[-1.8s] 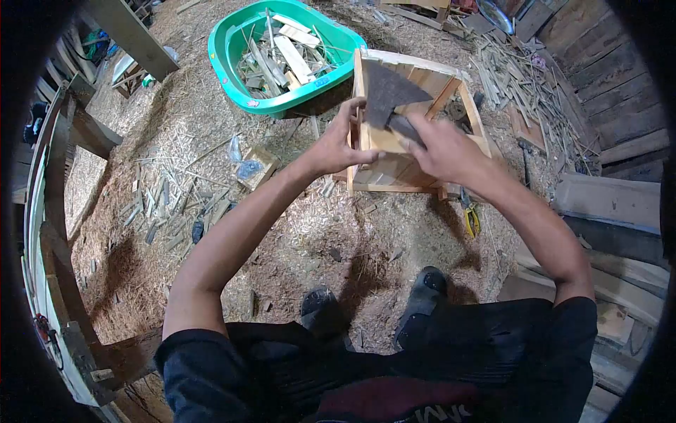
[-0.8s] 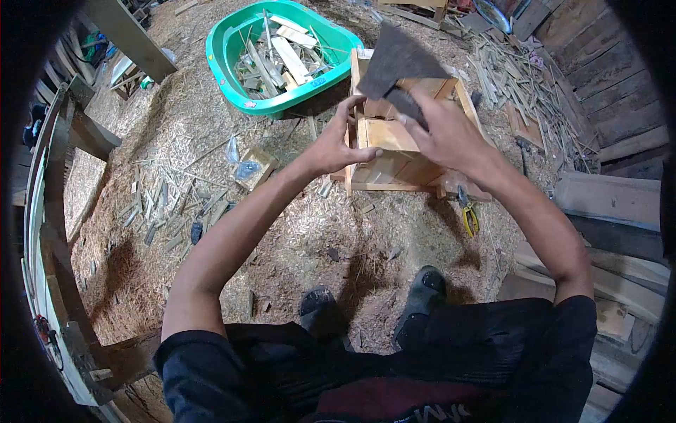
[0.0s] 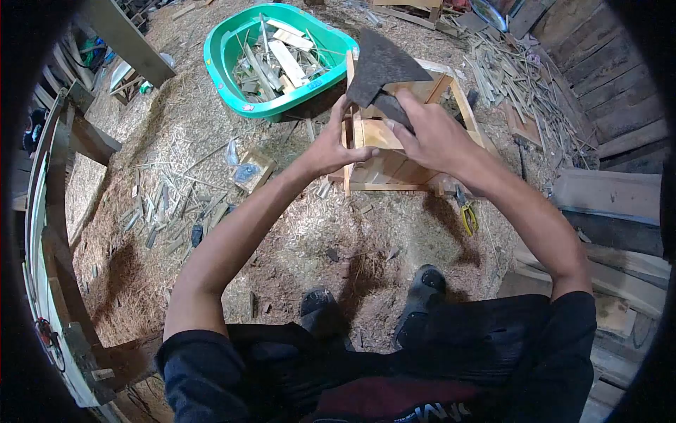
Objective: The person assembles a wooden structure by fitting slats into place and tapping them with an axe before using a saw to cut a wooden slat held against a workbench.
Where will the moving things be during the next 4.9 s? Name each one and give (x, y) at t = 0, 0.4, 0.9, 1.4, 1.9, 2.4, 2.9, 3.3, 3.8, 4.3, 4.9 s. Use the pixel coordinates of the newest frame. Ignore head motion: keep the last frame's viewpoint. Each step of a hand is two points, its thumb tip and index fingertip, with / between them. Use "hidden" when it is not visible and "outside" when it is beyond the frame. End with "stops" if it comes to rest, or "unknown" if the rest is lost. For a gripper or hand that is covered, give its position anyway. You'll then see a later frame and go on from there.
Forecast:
axe with dark handle: (397, 112) (395, 126) (429, 157) (445, 258) (437, 234) stops
two-tier wooden rack: (410, 127) (411, 126) (411, 123) (408, 148) (414, 156) (424, 171) (424, 138) (426, 121) (425, 115) (417, 120) (421, 108)
left hand: (376, 154)/(349, 92) (378, 153)/(351, 91) (378, 147)/(376, 131) (370, 223)/(365, 180) (372, 230)/(370, 179) (367, 251)/(374, 191) (361, 224)/(368, 171) (348, 210)/(344, 186) (342, 207)/(340, 172) (355, 176)/(355, 138) (362, 69)/(381, 82)
right hand: (394, 129)/(401, 112) (397, 136)/(405, 121) (412, 172)/(415, 155) (431, 268)/(432, 250) (485, 192)/(480, 194) (490, 168)/(487, 180) (507, 161)/(505, 188) (519, 175)/(506, 165) (524, 165)/(511, 157) (494, 132)/(496, 147) (487, 92)/(468, 106)

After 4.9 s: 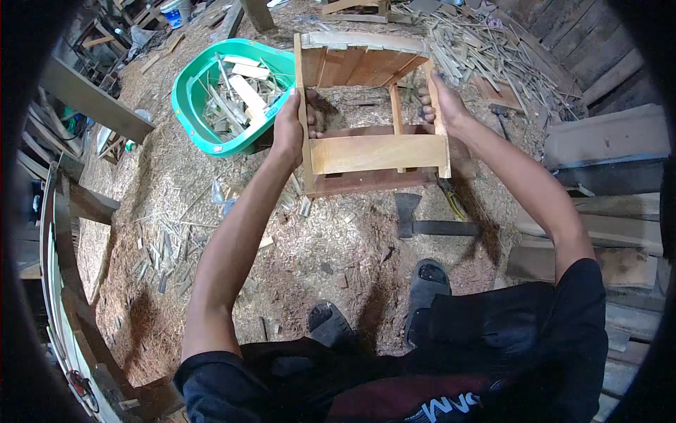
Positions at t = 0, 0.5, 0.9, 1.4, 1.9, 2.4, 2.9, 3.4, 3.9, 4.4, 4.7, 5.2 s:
two-tier wooden rack: (370, 108) (372, 111) (359, 119) (373, 108) (389, 97) (387, 121) stops
orange-brown wooden slat: (469, 130) (469, 130) (469, 130) (469, 130) (469, 130) (469, 130) (469, 130) (468, 126) (474, 116) (495, 56) (406, 114) (411, 126)
left hand: (293, 90)/(317, 96) (295, 94)/(316, 102) (372, 74)/(368, 90) (328, 87)/(324, 98) (340, 97)/(353, 102) (359, 87)/(363, 95) (394, 77)/(388, 54) (516, 137)/(513, 130) (506, 109)/(508, 113) (425, 35)/(428, 36) (329, 91)/(328, 88) (342, 135)/(338, 113)
right hand: (432, 71)/(419, 91) (363, 198)/(366, 134) (437, 151)/(417, 104) (440, 109)/(435, 90) (447, 86)/(453, 78) (455, 114)/(442, 121) (475, 145)/(477, 147) (477, 148)/(485, 154) (487, 128)/(487, 131) (526, 81)/(518, 82) (485, 111)/(477, 115) (484, 133)/(477, 139)

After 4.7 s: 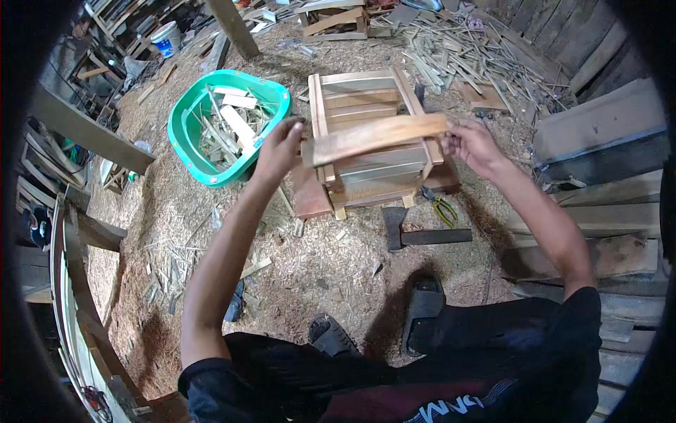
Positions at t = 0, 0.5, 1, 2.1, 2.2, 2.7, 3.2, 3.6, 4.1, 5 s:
orange-brown wooden slat: (375, 135) (378, 147) (382, 147) (367, 148) (369, 150) (373, 151) (375, 152) (377, 157) (375, 142) (361, 126)
left hand: (300, 124)/(301, 120) (315, 164)/(311, 143) (321, 172)/(315, 144) (320, 172)/(314, 144) (320, 172)/(314, 144) (320, 173)/(314, 144) (321, 175)/(314, 147) (323, 182)/(317, 152) (319, 167)/(314, 140) (309, 135)/(305, 114)
right hand: (451, 122)/(444, 126) (453, 143)/(448, 150) (444, 134)/(442, 135) (386, 162)/(380, 141) (389, 159)/(382, 140) (424, 139)/(411, 132) (417, 163)/(413, 137) (422, 170)/(419, 144) (416, 153)/(411, 129) (401, 129)/(398, 111)

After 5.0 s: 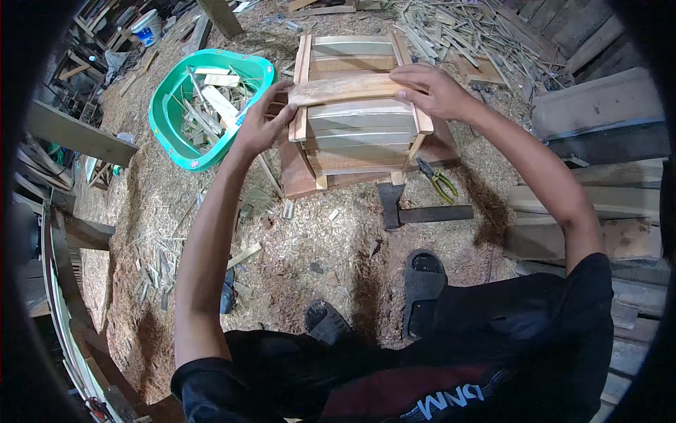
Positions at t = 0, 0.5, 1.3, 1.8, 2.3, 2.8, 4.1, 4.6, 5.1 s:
two-tier wooden rack: (357, 108) (358, 106) (358, 109) (345, 88) (340, 90) (330, 100) (350, 126) stops
orange-brown wooden slat: (355, 88) (441, 82) (434, 161) stops
left hand: (295, 105)/(289, 82) (298, 93)/(315, 101) (302, 97)/(321, 107) (282, 122)/(298, 143) (304, 110)/(309, 132) (336, 132)/(337, 116) (271, 97)/(283, 114) (268, 101)/(278, 116) (223, 120)/(221, 123)
right hand: (399, 95)/(395, 77) (449, 101)/(451, 105) (398, 96)/(398, 100) (399, 100)/(404, 96) (401, 66)/(417, 38) (324, 51)/(333, 58) (390, 70)/(387, 85) (365, 63)/(375, 42) (237, 104)/(236, 102)

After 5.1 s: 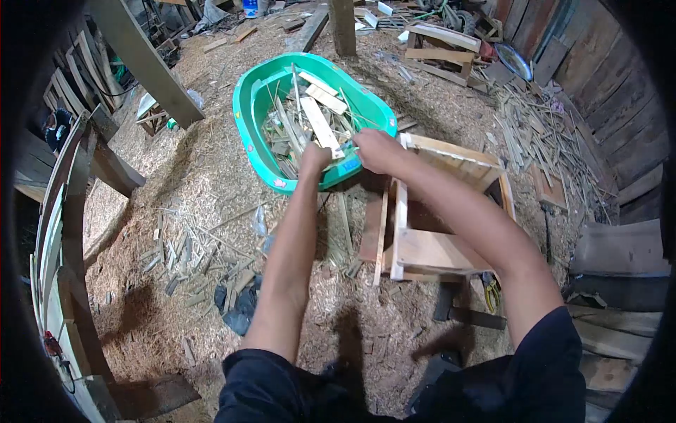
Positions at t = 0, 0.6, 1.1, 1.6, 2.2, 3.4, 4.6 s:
pale wide wooden slat: (320, 125) (333, 131) (431, 115) (468, 214) (457, 240) (502, 190) (480, 194)
left hand: (327, 150)/(320, 151) (327, 110)/(328, 115) (354, 130)/(332, 118) (394, 235)/(398, 214) (409, 269)/(411, 240) (393, 248)/(399, 256) (389, 227)/(389, 204)
right hand: (360, 150)/(358, 146) (343, 136)/(342, 117) (519, 121)/(506, 118) (545, 233)/(540, 217) (515, 267)/(519, 244) (518, 259)/(529, 231) (523, 223)/(528, 220)

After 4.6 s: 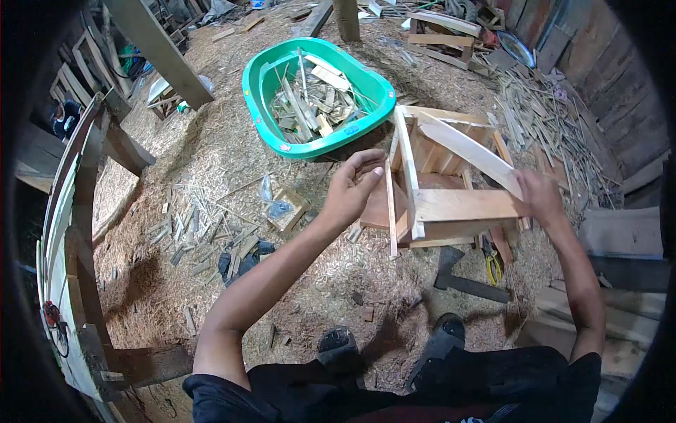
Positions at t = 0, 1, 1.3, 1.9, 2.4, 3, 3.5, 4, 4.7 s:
pale wide wooden slat: (473, 154) (324, 138) stops
left hand: (382, 169)/(382, 151) (301, 151)/(299, 152) (377, 157)/(371, 154) (595, 116)/(582, 118) (551, 61)/(545, 70) (542, 61)/(539, 65) (575, 90)/(572, 94) (571, 104)/(568, 110) (573, 116)/(571, 121)
right hand: (516, 177)/(521, 176) (358, 144)/(358, 154) (482, 200)/(469, 198) (609, 181)/(599, 185) (596, 91)/(588, 95) (564, 102)/(560, 106) (586, 109)/(584, 113) (591, 132)/(590, 135) (600, 153)/(599, 151)

